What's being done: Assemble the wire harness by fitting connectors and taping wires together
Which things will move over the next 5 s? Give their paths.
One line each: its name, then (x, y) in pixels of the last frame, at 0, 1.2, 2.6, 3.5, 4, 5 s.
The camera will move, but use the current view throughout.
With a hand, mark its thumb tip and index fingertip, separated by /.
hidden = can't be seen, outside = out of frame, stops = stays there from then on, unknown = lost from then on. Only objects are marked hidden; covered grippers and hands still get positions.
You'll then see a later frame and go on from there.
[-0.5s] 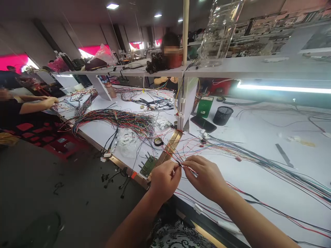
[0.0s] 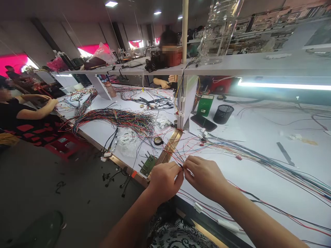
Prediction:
black connector with wires: (181, 166) (181, 168) (182, 168) (181, 169) (182, 170) (186, 171)
right hand: (186, 168)/(186, 172) (188, 170)/(189, 175) (188, 173)/(188, 175) (187, 172)/(186, 175) (193, 171)/(188, 168) (189, 171)/(188, 175)

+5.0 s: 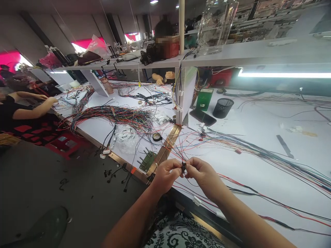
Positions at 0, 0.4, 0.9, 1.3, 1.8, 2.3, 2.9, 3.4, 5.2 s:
black connector with wires: (184, 167) (183, 166) (183, 167) (185, 168) (165, 166) (121, 173) (124, 169) hidden hidden
left hand: (179, 170)/(182, 174) (182, 172)/(182, 174) (178, 171)/(176, 178) (177, 168)/(179, 174) (162, 168)/(163, 169) (117, 173)/(120, 170) (123, 168)/(126, 164) (124, 173)/(126, 166) (155, 214)/(148, 219)
right hand: (187, 166)/(186, 170) (189, 170)/(189, 174) (188, 172)/(188, 176) (187, 167)/(190, 171) (193, 163)/(191, 159) (190, 173)/(190, 166) (197, 177)/(197, 173) (205, 181)/(204, 178) (232, 218)/(225, 214)

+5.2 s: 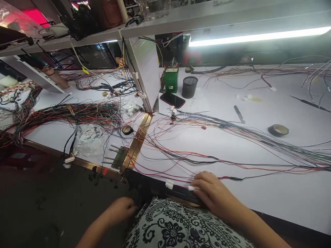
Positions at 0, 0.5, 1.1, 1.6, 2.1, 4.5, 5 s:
red and black wire bundle: (206, 158) (196, 157) (202, 153) (201, 150) (204, 153) (193, 157) (193, 157)
left hand: (134, 208)/(127, 215) (183, 164)/(183, 160) (192, 153)/(186, 152) (158, 132)/(157, 128) (151, 130)/(153, 121) (165, 195)/(166, 181) (169, 180)/(170, 178)
right hand: (196, 191)/(191, 189) (206, 155)/(205, 157) (212, 156)/(208, 156) (211, 156)/(208, 156) (214, 157)/(211, 156) unknown

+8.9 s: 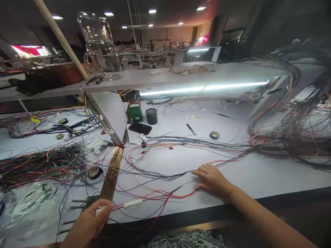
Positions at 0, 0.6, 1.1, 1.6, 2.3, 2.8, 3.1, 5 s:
white connector with sleeved red and black wires: (102, 209) (108, 209) (119, 207) (140, 178) (165, 170) (170, 167) (158, 164) (167, 166)
left hand: (113, 205)/(109, 212) (120, 204)/(118, 210) (131, 208)/(128, 210) (145, 185)/(147, 187) (164, 177)/(166, 178) (170, 177)/(171, 179) (162, 176)/(162, 179) (162, 180)/(166, 182)
right hand: (196, 188)/(192, 176) (202, 178)/(191, 166) (134, 216)/(134, 224) (148, 197)/(152, 199) (166, 173)/(160, 168) (172, 167)/(166, 159) (203, 133)/(203, 131) unknown

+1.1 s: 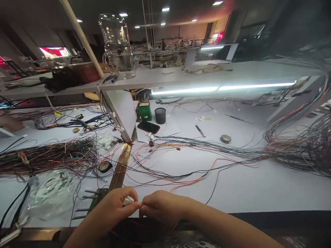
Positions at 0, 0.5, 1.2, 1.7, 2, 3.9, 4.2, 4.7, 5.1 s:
white connector with sleeved red and black wires: (128, 201) (149, 176) (174, 169) (179, 167) (166, 163) (175, 166) (175, 166) (182, 172) (190, 181)
black tape roll: (226, 138) (226, 138) (226, 138) (226, 138) hidden hidden (183, 180) (181, 180) (176, 179)
left hand: (139, 204)/(137, 205) (153, 183)/(154, 184) (173, 176)/(174, 177) (178, 177)/(179, 179) (170, 175)/(169, 178) (170, 180)/(174, 182) (172, 181)/(174, 186) (177, 184)/(180, 193) (186, 188)/(185, 196)
right hand: (142, 212)/(141, 219) (156, 195)/(160, 197) (175, 173)/(170, 167) (181, 167)/(175, 158) (214, 134)/(213, 132) unknown

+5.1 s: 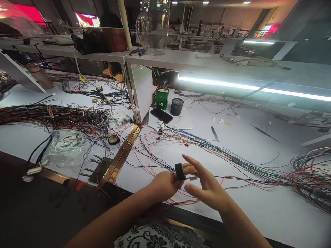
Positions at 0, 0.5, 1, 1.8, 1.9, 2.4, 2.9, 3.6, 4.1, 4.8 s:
white connector with sleeved red and black wires: (193, 178) (197, 183) (184, 163) (164, 155) (163, 154) (197, 147) (199, 152) (201, 153) (229, 208) (183, 152)
black tape roll: (180, 172) (184, 177) (182, 174) (170, 164) (168, 163) (209, 145) (186, 172) (185, 170) (191, 178) hidden
left hand: (187, 183)/(184, 190) (182, 189)/(178, 193) (177, 172)/(179, 170) (168, 154)/(168, 160) (167, 152)/(167, 159) (178, 172)/(182, 176) (179, 170)/(183, 174) (177, 168)/(177, 166) (188, 190)/(182, 193) (179, 173)/(176, 171)
right hand: (188, 185)/(184, 156) (210, 174)/(193, 172) (185, 179)/(189, 181) (163, 178)/(160, 180) (164, 173)/(160, 170) (198, 148)/(200, 139) (185, 170)/(179, 165) (186, 171)/(190, 162) (198, 171)/(199, 167) (178, 173)/(174, 168)

